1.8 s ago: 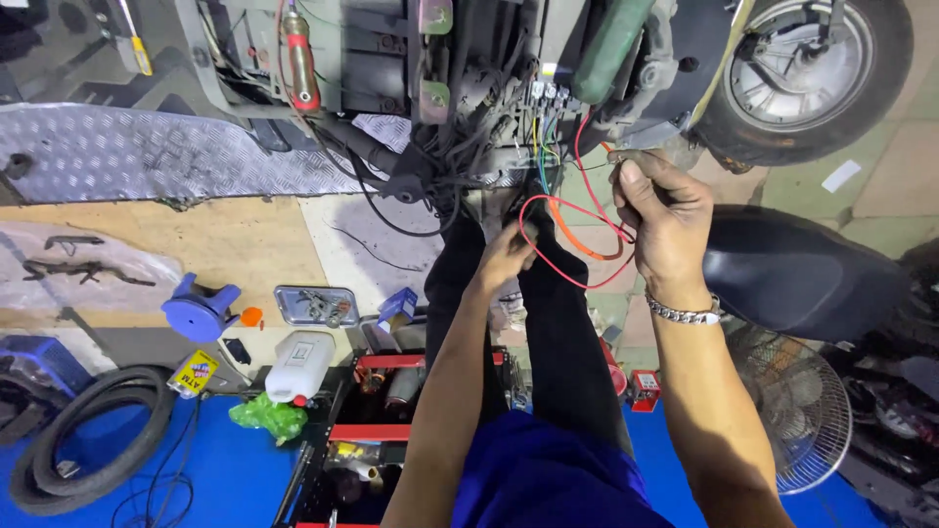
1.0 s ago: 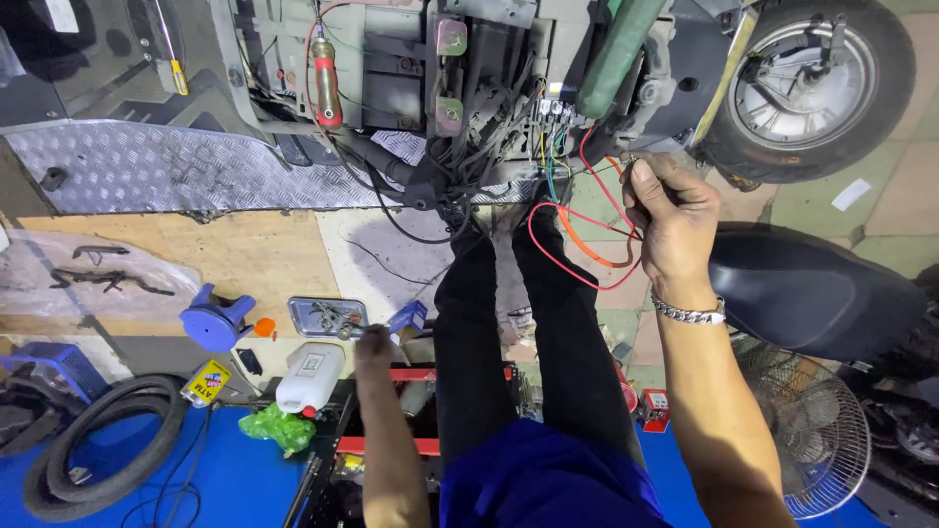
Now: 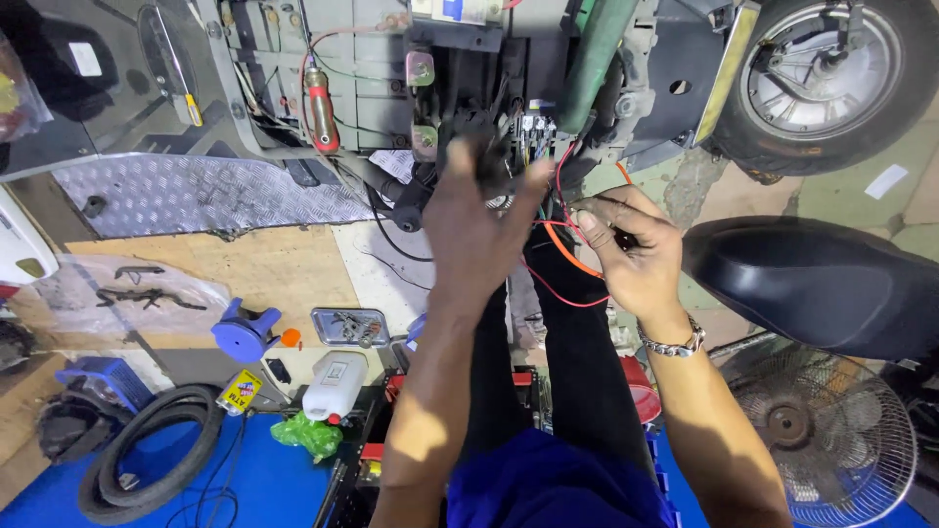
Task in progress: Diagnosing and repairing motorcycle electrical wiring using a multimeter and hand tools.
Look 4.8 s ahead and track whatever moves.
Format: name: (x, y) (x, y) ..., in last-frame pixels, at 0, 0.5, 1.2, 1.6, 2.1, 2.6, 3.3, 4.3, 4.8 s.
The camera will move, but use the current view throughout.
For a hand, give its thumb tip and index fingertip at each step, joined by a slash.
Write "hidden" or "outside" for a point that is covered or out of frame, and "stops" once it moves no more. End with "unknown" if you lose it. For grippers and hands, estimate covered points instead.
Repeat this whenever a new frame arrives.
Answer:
green digital multimeter: (594, 62) (573, 35) stops
black test probe with lead: hidden hidden (476, 176) (484, 172) (479, 182) (478, 183) (504, 149) stops
left hand: (543, 153)/(511, 126) (542, 79)/(529, 54) (494, 174)/(490, 168) (501, 163)/(500, 154) (488, 169)/(493, 160) (490, 173)/(491, 162) (519, 149)/(501, 154) (522, 140)/(522, 145) (516, 144)/(518, 142)

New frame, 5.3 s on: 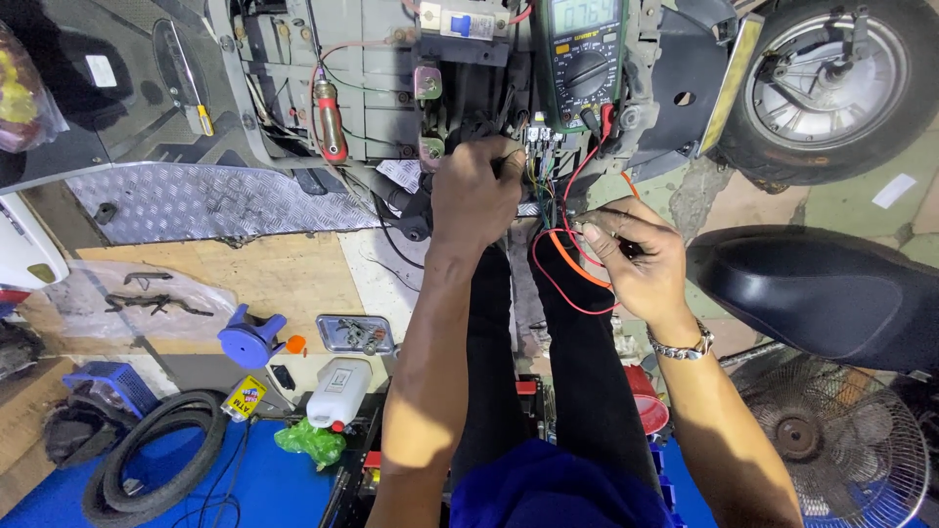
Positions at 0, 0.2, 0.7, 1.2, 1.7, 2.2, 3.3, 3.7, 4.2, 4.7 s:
black test probe with lead: (503, 163) (497, 173) (529, 142) (539, 144) (546, 147) (547, 144) (544, 140) (496, 159) (485, 199) (487, 194)
left hand: (522, 159)/(526, 161) (514, 165)/(520, 166) (540, 129)/(540, 128) (552, 151)/(559, 166) (550, 145)/(557, 144) (570, 153)/(569, 150) (574, 147)/(570, 148) (541, 176)/(531, 154) (505, 193)/(512, 184) (503, 190)/(510, 180)
right hand: (584, 224)/(582, 219) (585, 224)/(584, 220) (575, 233)/(572, 230) (575, 239)/(572, 237) (574, 236)/(571, 236) (578, 237)/(575, 236) (576, 234)/(574, 231) stops

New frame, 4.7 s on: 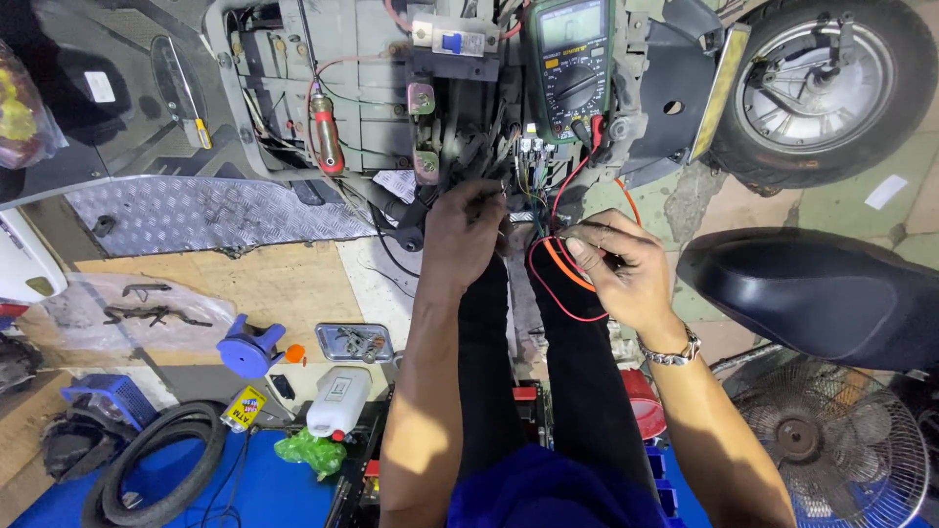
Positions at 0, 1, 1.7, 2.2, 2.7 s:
red test probe with lead: (588, 248) (587, 247) (597, 250) (611, 251) (587, 207)
black test probe with lead: (481, 204) (478, 211) (469, 227) (483, 260) (475, 255)
left hand: (496, 200)/(503, 190) (495, 203)/(503, 192) (487, 226)/(492, 208) (497, 257)/(504, 244) (487, 251)/(494, 238)
right hand: (569, 239)/(565, 236) (566, 239)/(564, 236) (577, 244)/(573, 233) (596, 243)/(591, 226) (576, 184)/(567, 164)

